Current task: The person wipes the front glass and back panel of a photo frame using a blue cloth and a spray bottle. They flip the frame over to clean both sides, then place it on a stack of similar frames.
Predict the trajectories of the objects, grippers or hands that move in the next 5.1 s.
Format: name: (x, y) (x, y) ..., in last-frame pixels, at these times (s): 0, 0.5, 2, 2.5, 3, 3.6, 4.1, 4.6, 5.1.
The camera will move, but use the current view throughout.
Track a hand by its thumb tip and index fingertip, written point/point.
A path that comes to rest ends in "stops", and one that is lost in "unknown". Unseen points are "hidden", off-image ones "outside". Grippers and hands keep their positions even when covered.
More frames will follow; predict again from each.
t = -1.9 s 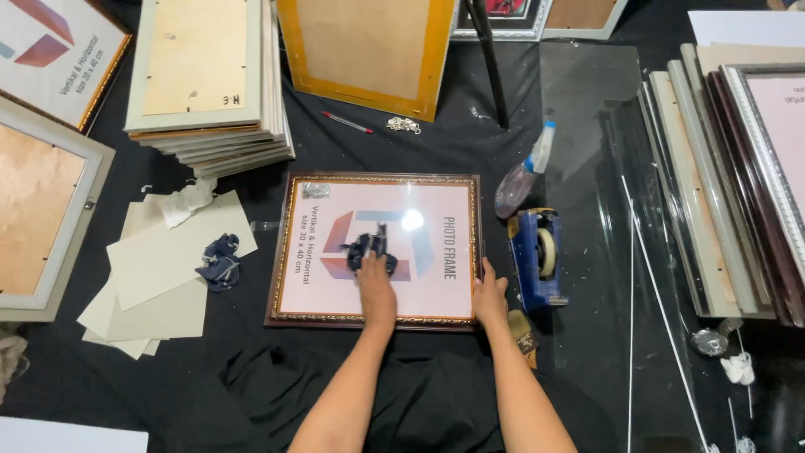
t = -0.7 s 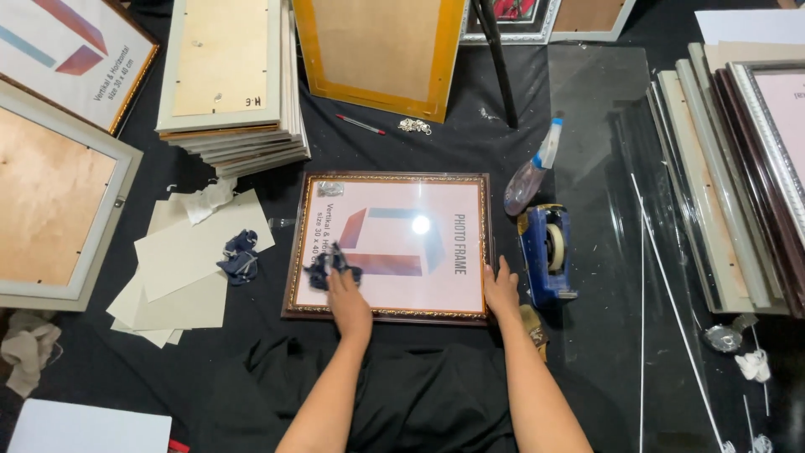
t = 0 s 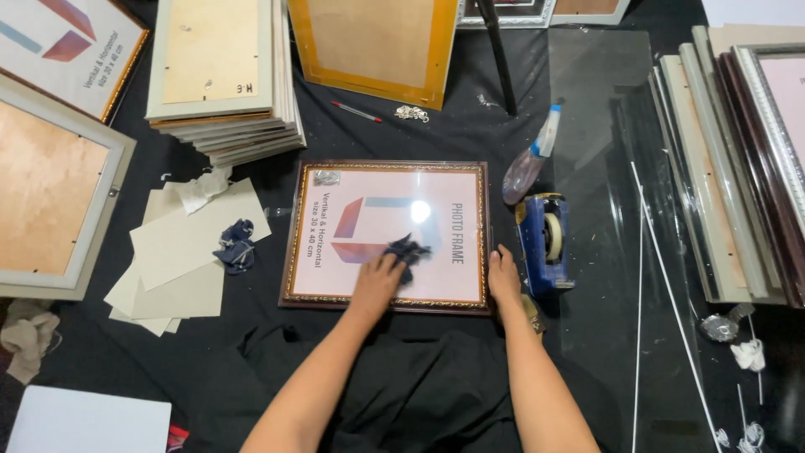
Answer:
dark blue cloth: (405, 254) (268, 275) (297, 276) (332, 275) (438, 288) (379, 272) (465, 285) (424, 285) (292, 261)
left hand: (396, 274)/(403, 265) (282, 287)/(278, 283) (287, 296)/(302, 282) (356, 288)/(359, 288) (482, 298)/(491, 293) (374, 294)/(386, 272) (460, 302)/(474, 291) (406, 300)/(423, 291) (294, 278)/(291, 261)
right hand: (497, 251)/(500, 245) (491, 251)/(497, 244) (486, 273)/(495, 259) (493, 289)/(490, 271) (496, 292)/(500, 272) (500, 287)/(495, 270) stops

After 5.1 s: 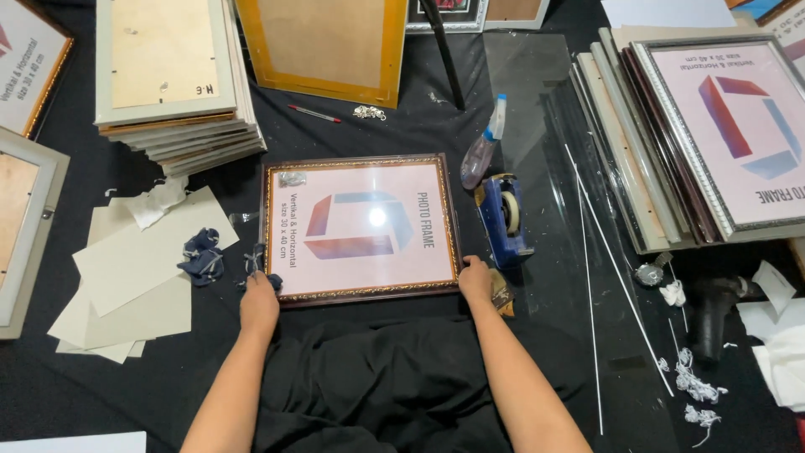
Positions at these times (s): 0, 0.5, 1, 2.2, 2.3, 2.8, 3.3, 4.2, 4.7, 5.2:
dark blue cloth: (258, 271) (411, 249) (380, 227) (387, 202) (334, 200) (345, 199) (398, 173) (394, 159) (380, 162) (257, 181)
left hand: (261, 288)/(257, 271) (420, 268)/(427, 251) (374, 240)/(380, 225) (380, 219)/(388, 202) (329, 215)/(333, 199) (358, 211)/(358, 195) (391, 187)/(399, 171) (409, 164)/(406, 152) (375, 175)/(384, 161) (275, 187)/(255, 179)
right hand: (472, 268)/(466, 261) (470, 264)/(464, 259) (472, 263)/(464, 259) (455, 250)/(460, 234) (457, 250)/(459, 236) (456, 250)/(458, 237) (458, 247)/(458, 238) stops

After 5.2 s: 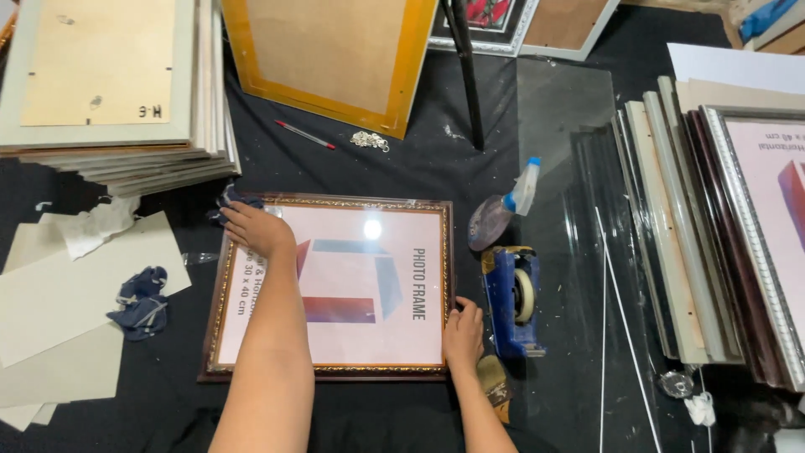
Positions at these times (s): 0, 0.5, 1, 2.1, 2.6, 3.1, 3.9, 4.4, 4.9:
dark blue cloth: (234, 206) (446, 199) (271, 225) (223, 281) (368, 307) (346, 335) (366, 352) (389, 341) (252, 345)
left hand: (255, 215)/(231, 204) (453, 228)/(458, 210) (283, 247)/(273, 228) (242, 307)/(232, 290) (389, 328)/(391, 302) (332, 347)/(343, 343) (381, 367)/(388, 358) (374, 352)/(382, 351) (275, 351)/(284, 342)
right hand: (456, 312)/(457, 302) (461, 312)/(459, 302) (461, 314)/(461, 304) (460, 314)/(459, 304) (451, 320)/(455, 299) (445, 340)/(452, 313) (425, 361)/(415, 345) (462, 338)/(452, 323) (461, 333)/(452, 318)

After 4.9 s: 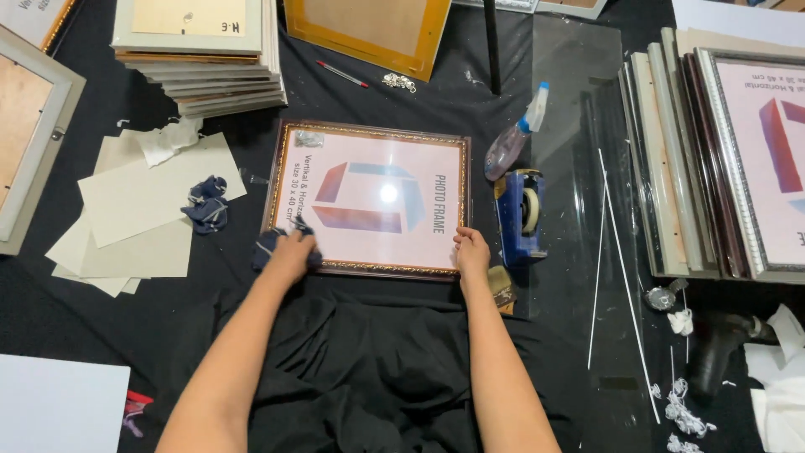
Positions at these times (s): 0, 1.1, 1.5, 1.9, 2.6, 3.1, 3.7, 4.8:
dark blue cloth: (284, 247) (267, 228) (407, 238) (406, 233) (320, 241) (410, 233) (388, 231) (495, 243)
left hand: (303, 254)/(312, 248) (304, 229)/(281, 211) (417, 261)/(417, 238) (283, 246)/(275, 235) (271, 247)/(255, 244) (268, 235)/(259, 243) (269, 233)/(265, 243) (248, 225)/(268, 234)
right hand: (467, 241)/(459, 229) (467, 242)/(463, 235) (441, 240)/(440, 233) (392, 264)/(382, 243) (317, 277)/(297, 258) (379, 242)/(394, 226) (390, 272)/(378, 242) (490, 244)/(499, 238)

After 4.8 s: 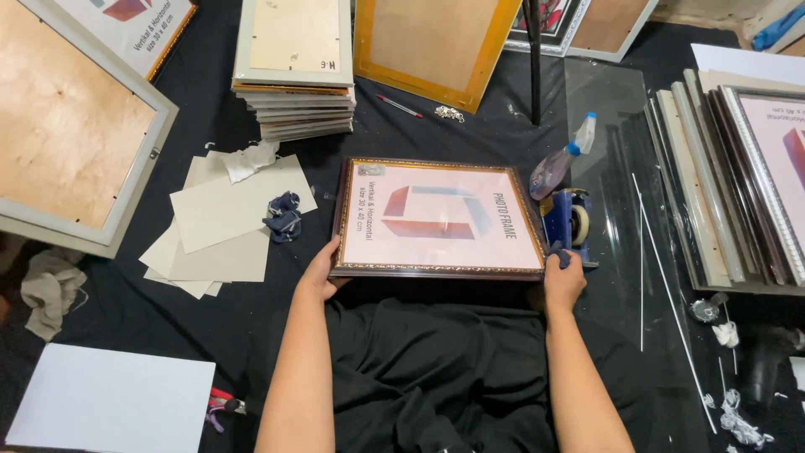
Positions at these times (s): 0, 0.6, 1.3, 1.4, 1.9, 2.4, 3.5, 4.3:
dark blue cloth: (560, 255) (536, 239) (442, 255) (461, 254) (348, 252) (419, 248) (385, 243) (489, 249)
right hand: (556, 256)/(563, 252) (522, 252)/(524, 243) (441, 286)/(430, 270) (451, 282)/(443, 265) (351, 286)/(331, 274) (398, 280)/(389, 258) (364, 284)/(355, 248) (465, 285)/(469, 257)

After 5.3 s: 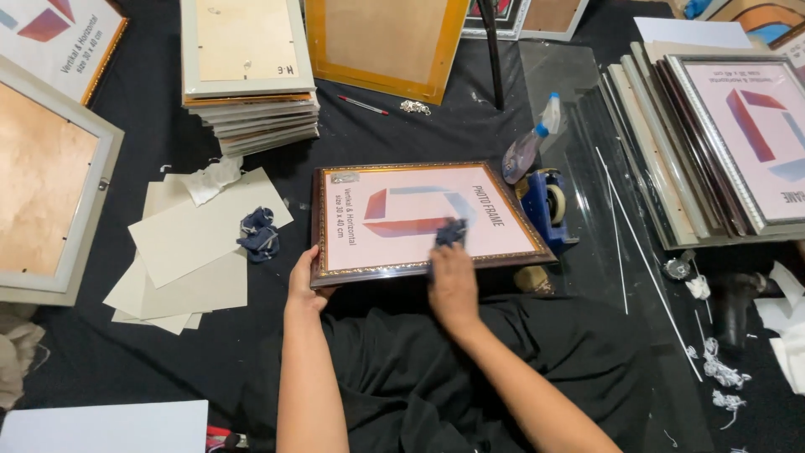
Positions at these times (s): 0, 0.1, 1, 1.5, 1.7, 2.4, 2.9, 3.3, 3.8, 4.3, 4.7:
brown and gold photo frame with pink insert: (420, 216) (421, 215) (415, 206) (403, 219) (396, 218) (455, 228) (442, 214) (420, 210) stops
dark blue cloth: (449, 235) (416, 238) (522, 235) (495, 262) (504, 268) (555, 277) (519, 273) (521, 287) (365, 267) (485, 239) (378, 252)
left hand: (320, 243)/(329, 249) (320, 245)/(329, 250) (271, 251)/(310, 246) (461, 248)/(444, 247) (456, 254)/(441, 253) (422, 272)/(422, 265) (370, 249)/(382, 242) (342, 247)/(353, 240) (347, 254)/(354, 253) (346, 250)/(343, 239) (349, 254)/(344, 241)
right hand: (441, 283)/(437, 252) (404, 283)/(397, 257) (510, 259)/(508, 241) (489, 280)/(485, 270) (503, 274)/(504, 264) (567, 237)/(547, 239) (522, 236)/(518, 235) (532, 263)/(531, 255) (331, 307)/(329, 277) (462, 260)/(461, 250) (374, 292)/(368, 276)

